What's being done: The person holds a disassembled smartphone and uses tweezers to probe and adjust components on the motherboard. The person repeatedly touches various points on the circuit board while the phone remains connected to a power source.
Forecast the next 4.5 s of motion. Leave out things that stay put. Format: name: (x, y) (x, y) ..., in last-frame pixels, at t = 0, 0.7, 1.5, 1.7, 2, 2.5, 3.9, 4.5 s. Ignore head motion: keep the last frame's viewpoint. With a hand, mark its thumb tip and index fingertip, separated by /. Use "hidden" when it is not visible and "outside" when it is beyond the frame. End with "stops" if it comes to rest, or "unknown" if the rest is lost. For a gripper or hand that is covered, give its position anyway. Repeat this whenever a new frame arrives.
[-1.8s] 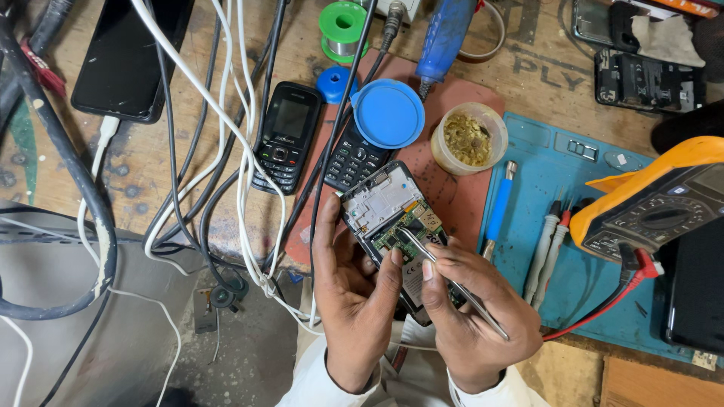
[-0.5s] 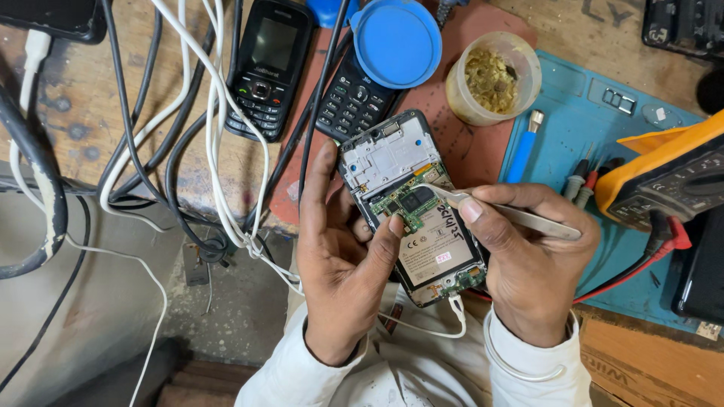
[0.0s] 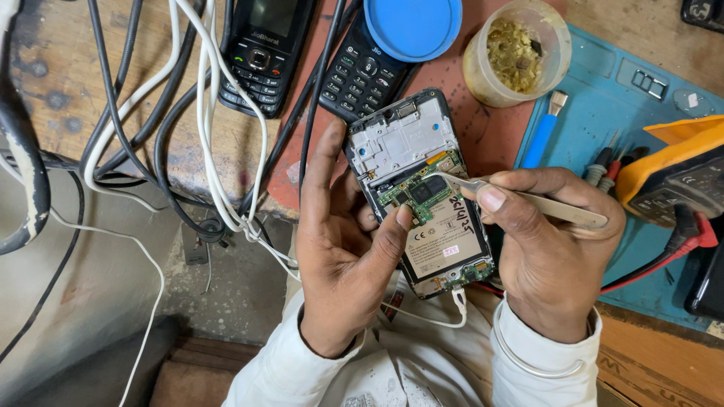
curved metal tweezers: (520, 200) (544, 224) (527, 229) (530, 221) (529, 218) (543, 222) (487, 269) (473, 245)
left hand: (405, 211)/(335, 122) (395, 221)/(336, 122) (406, 219)/(342, 129) (408, 220)/(346, 134) (407, 218)/(348, 132) (404, 218)/(342, 127) (414, 211)/(350, 129) (414, 209)/(351, 130)
right hand: (494, 193)/(499, 190) (516, 223)/(533, 210) (497, 220)/(515, 217) (502, 215)/(512, 210) (510, 216)/(515, 208) (531, 223)/(544, 213) (471, 265)/(494, 239) (458, 237)/(478, 228)

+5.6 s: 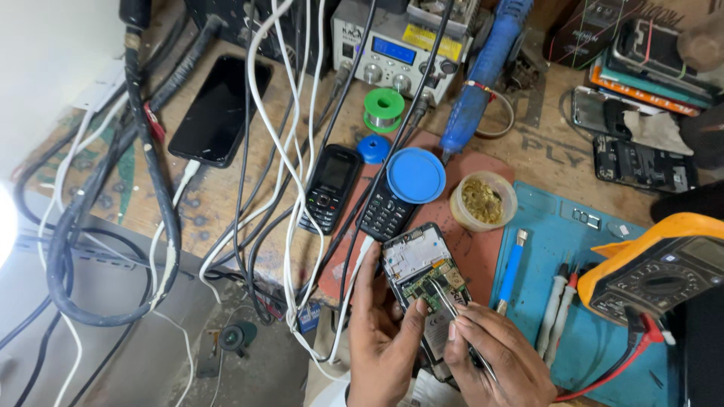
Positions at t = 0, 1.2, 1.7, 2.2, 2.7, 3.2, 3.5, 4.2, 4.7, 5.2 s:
curved metal tweezers: (464, 330) (500, 344) (476, 341) (468, 338) (467, 338) (464, 337) (463, 338) (460, 339) (460, 334) (460, 331)
right hand: (452, 327)/(464, 316) (488, 329)/(503, 322) (464, 336)/(476, 331) (457, 338)/(467, 329) (456, 337)/(465, 328) (451, 335)/(464, 327) (451, 335)/(464, 326) (450, 337)/(462, 329) (446, 334)/(459, 322) (449, 333)/(463, 323)

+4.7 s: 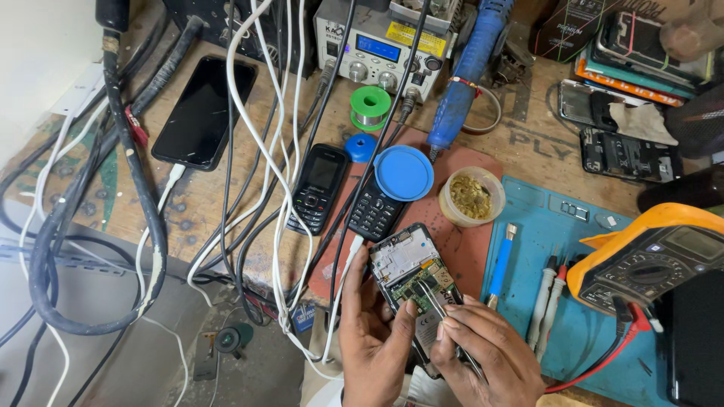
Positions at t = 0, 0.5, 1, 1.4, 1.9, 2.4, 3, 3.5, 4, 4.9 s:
curved metal tweezers: (452, 330) (452, 326) (451, 332) (452, 333) (467, 340) (463, 337) (533, 293) (546, 269) (535, 279) (513, 275)
left hand: (412, 303)/(365, 249) (412, 302)/(366, 245) (411, 306)/(361, 248) (410, 309)/(359, 249) (410, 308)/(360, 249) (410, 308)/(360, 249) (416, 308)/(373, 241) (418, 308)/(380, 237) stops
right hand: (439, 330)/(452, 318) (441, 329)/(455, 318) (440, 335)/(452, 324) (441, 334)/(453, 325) (453, 329)/(466, 325) (457, 333)/(471, 326) (546, 316)/(545, 297) (538, 281)/(533, 267) (497, 291)/(503, 275) (472, 291)/(494, 274)

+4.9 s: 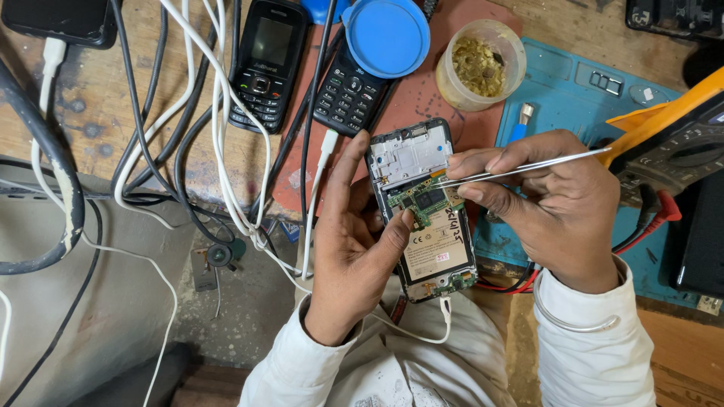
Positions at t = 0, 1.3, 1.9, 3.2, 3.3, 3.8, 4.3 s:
curved metal tweezers: (523, 168) (511, 169) (500, 173) (506, 173) stops
right hand: (472, 191)/(500, 169) (469, 190)/(492, 167) (465, 193)/(480, 174) (467, 191)/(489, 168) (466, 191)/(488, 168) (466, 189)/(491, 164) (467, 190)/(493, 163)

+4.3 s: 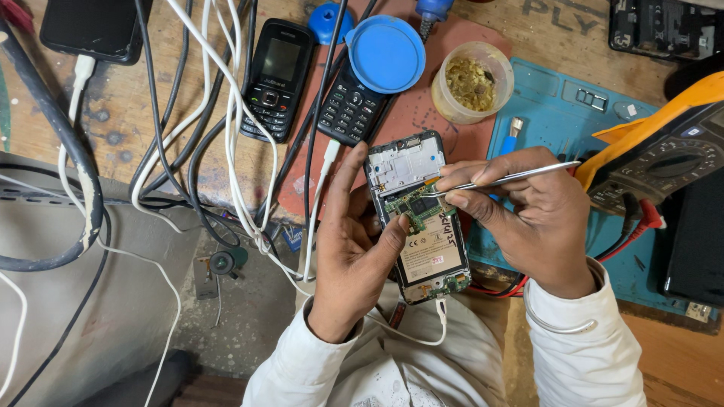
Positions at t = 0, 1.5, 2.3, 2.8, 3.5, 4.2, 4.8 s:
curved metal tweezers: (500, 181) (492, 245) (496, 233) (507, 226) (488, 226) (499, 239) (485, 240)
right hand: (462, 198)/(486, 173) (454, 236)/(471, 217) (450, 230)/(463, 218) (461, 224)/(474, 212) (456, 238)/(467, 216) (458, 231)/(473, 221) (450, 242)/(457, 229)

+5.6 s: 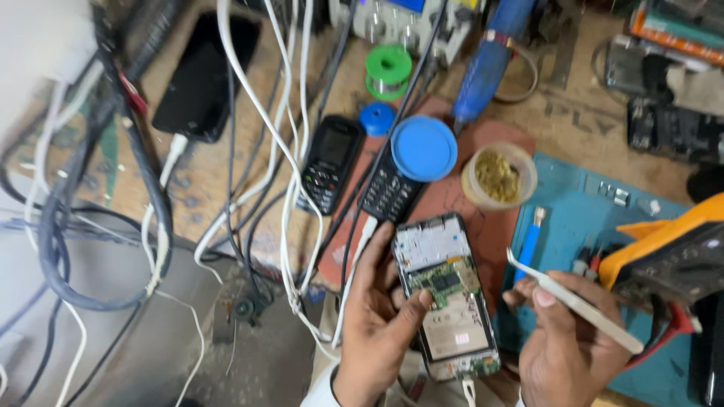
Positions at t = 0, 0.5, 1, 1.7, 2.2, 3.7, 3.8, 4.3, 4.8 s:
disassembled smartphone with green motherboard: (446, 296) (443, 300) (437, 284) (438, 289) stops
curved metal tweezers: (574, 301) (571, 294) (552, 308) (524, 295) (541, 292) (524, 277) (524, 278) (520, 273) (519, 264)
left hand: (425, 292)/(388, 225) (411, 292)/(381, 221) (421, 286)/(381, 215) (424, 290)/(393, 214) stops
right hand: (547, 285)/(552, 278) (552, 279)/(559, 271) (548, 299)/(540, 284) (517, 304)/(525, 289) (548, 298)/(541, 279) (482, 279)/(503, 261) (481, 280)/(503, 262) (476, 279)/(494, 261) (471, 275)/(492, 252)

